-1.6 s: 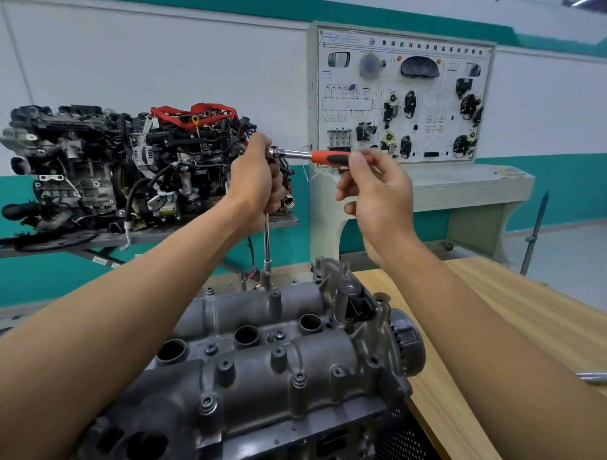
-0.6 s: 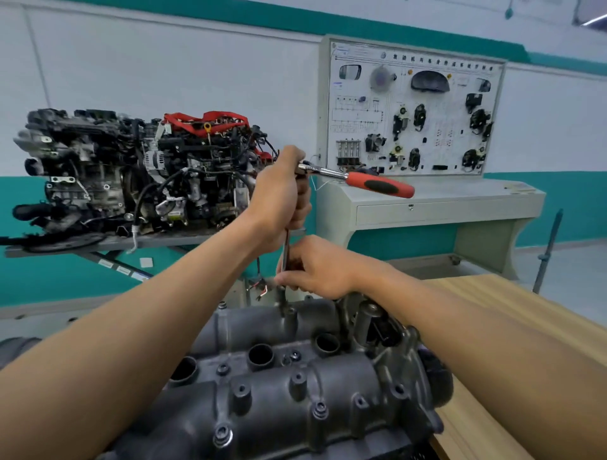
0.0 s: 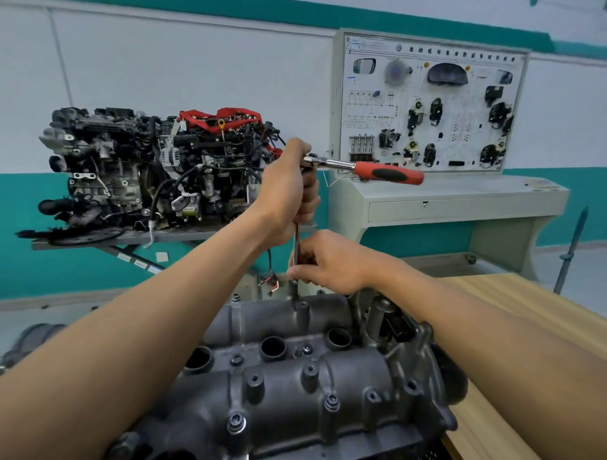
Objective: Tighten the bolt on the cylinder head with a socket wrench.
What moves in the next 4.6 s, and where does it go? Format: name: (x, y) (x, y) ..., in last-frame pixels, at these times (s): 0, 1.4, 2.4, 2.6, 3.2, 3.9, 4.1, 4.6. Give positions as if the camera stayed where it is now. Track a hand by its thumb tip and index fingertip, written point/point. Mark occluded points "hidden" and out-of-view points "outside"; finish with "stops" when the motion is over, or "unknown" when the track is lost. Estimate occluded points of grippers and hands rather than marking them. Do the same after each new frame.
red-handled ratchet wrench with extension bar: (344, 166) (346, 165) (329, 134) (321, 150) (313, 150) (272, 109) (264, 108) (268, 103)
small metal socket bit: (294, 288) (294, 288) (293, 288) (293, 288) (294, 287) (297, 263) (284, 258) (282, 254)
left hand: (309, 152)/(291, 179) (312, 151)/(297, 176) (285, 115)/(272, 145) (278, 127)/(268, 159) (271, 127)/(255, 157) (235, 113)/(226, 143) (230, 112)/(221, 144) (231, 106)/(220, 139)
right hand: (287, 268)/(300, 276) (286, 267)/(299, 276) (276, 271)/(294, 284) (281, 266)/(315, 277) (285, 263)/(314, 275) (294, 257)/(315, 272) (276, 262)/(287, 272) (281, 258)/(293, 270)

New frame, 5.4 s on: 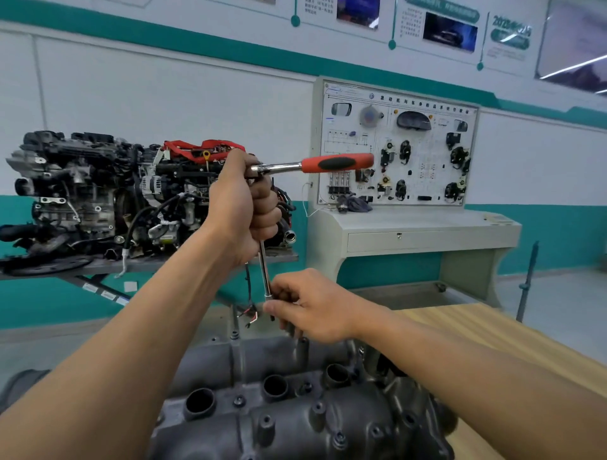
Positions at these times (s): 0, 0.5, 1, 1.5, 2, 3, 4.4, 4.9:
red-handled ratchet wrench with extension bar: (291, 167) (265, 166) (280, 202) (280, 207) (267, 205) (265, 209) (196, 201) (187, 223)
small metal socket bit: (269, 304) (245, 302) (230, 319) (232, 323) (231, 326) (230, 327) (155, 334) (158, 333)
left hand: (258, 163)/(243, 192) (225, 158)/(208, 189) (240, 186)/(230, 221) (241, 193)/(232, 225) (240, 192)/(231, 222) (229, 187)/(224, 227) (142, 180)/(137, 226) (176, 189)/(181, 218)
right hand: (263, 301)/(281, 311) (263, 279)/(263, 255) (303, 196)/(293, 203) (304, 202)/(296, 208) (305, 201)/(291, 203) (234, 320)/(260, 282) (224, 190)/(209, 204) (145, 224)/(158, 210)

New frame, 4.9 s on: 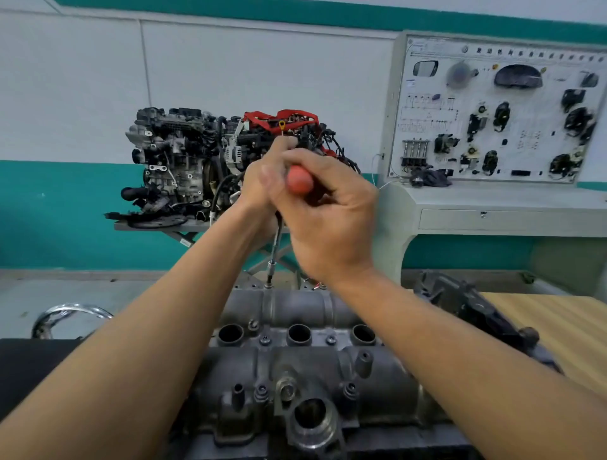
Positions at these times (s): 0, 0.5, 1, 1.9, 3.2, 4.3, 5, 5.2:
red-handled ratchet wrench with extension bar: (297, 175) (322, 160) (287, 157) (304, 156) (237, 143) (216, 155) (219, 153) (203, 151)
small metal socket bit: (271, 270) (270, 272) (268, 272) (268, 273) (198, 270) (199, 270) (196, 271) (191, 272)
left hand: (281, 147)/(288, 172) (291, 136)/(281, 180) (275, 142)/(281, 167) (282, 137)/(276, 169) (215, 108)/(193, 165) (223, 129)/(248, 160) (207, 128)/(206, 176) (203, 132)/(227, 165)
right hand: (273, 170)/(282, 159) (347, 162)/(341, 167) (310, 153)/(327, 183) (260, 268)/(272, 280) (257, 168)/(252, 180) (200, 136)/(222, 148) (249, 145)/(271, 170) (214, 149)/(236, 170)

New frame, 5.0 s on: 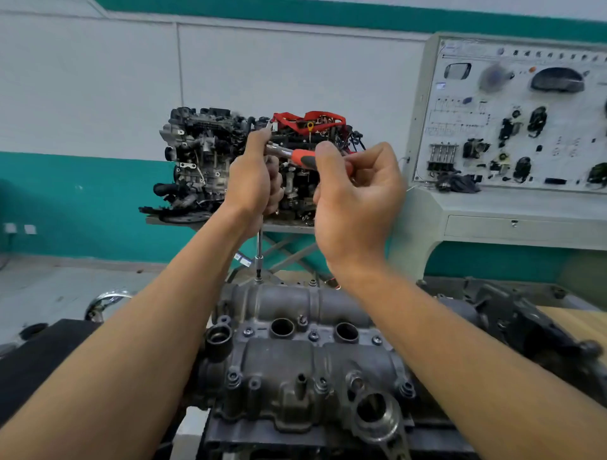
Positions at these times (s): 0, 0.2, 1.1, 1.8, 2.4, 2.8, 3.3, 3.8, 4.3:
red-handled ratchet wrench with extension bar: (286, 155) (274, 152) (295, 156) (320, 167) (303, 175) (305, 171) (293, 183) (313, 178) (368, 155)
small metal socket bit: (259, 265) (257, 266) (257, 271) (227, 371) (215, 406) (229, 371) (218, 412) (230, 367) (240, 363)
left hand: (269, 130)/(268, 175) (266, 133)/(287, 166) (265, 134)/(258, 171) (266, 118)/(231, 211) (291, 129)/(242, 233) (255, 122)/(221, 219) (254, 132)/(227, 214) (268, 135)/(225, 209) (320, 94)/(267, 185)
right hand: (321, 147)/(343, 172) (292, 151)/(317, 171) (248, 252)/(265, 261) (214, 339)/(253, 348) (312, 217)/(304, 200) (347, 152)/(345, 176) (390, 150)/(417, 229) (214, 372)/(244, 354) (225, 339)/(246, 351)

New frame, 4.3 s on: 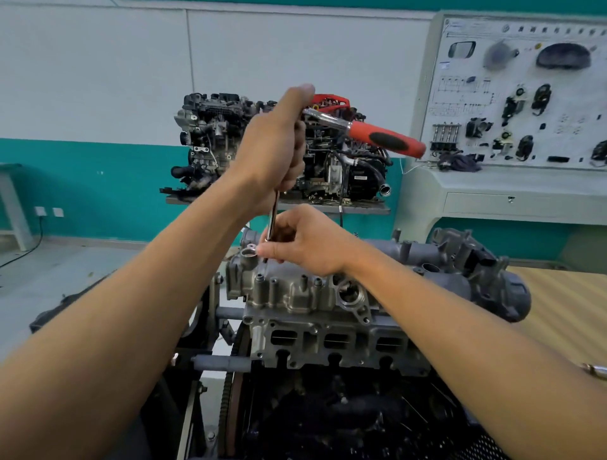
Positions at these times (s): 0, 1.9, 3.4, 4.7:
red-handled ratchet wrench with extension bar: (340, 125) (372, 150) (466, 156) (463, 156)
small metal socket bit: (267, 249) (323, 267) (382, 275) (384, 271)
left hand: (311, 91)/(282, 141) (349, 126)/(348, 159) (441, 124)/(411, 173) (418, 135)/(406, 174)
right hand: (256, 245)/(269, 254) (349, 193)/(367, 171) (366, 259)/(381, 281) (516, 151)/(550, 174)

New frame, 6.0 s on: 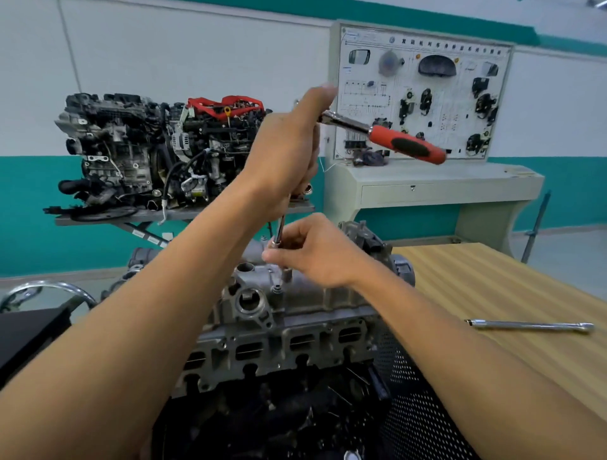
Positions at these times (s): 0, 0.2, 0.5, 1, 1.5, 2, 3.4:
red-handled ratchet wrench with extension bar: (359, 127) (382, 141) (387, 156) (374, 152) (391, 155) (386, 165) (475, 230)
small metal socket bit: (276, 246) (316, 260) (334, 270) (334, 271) (336, 267) (339, 267) (414, 355)
left hand: (327, 93)/(299, 149) (350, 112)/(326, 160) (362, 136)/(339, 177) (361, 136)/(347, 178) (363, 143)/(339, 175) (364, 141)/(345, 176) (453, 204)/(445, 235)
right hand: (261, 254)/(273, 265) (309, 248)/(314, 263) (326, 256)/(336, 273) (329, 258)/(331, 273) (417, 132)/(408, 138) (411, 145)/(391, 161) (512, 335)/(513, 343)

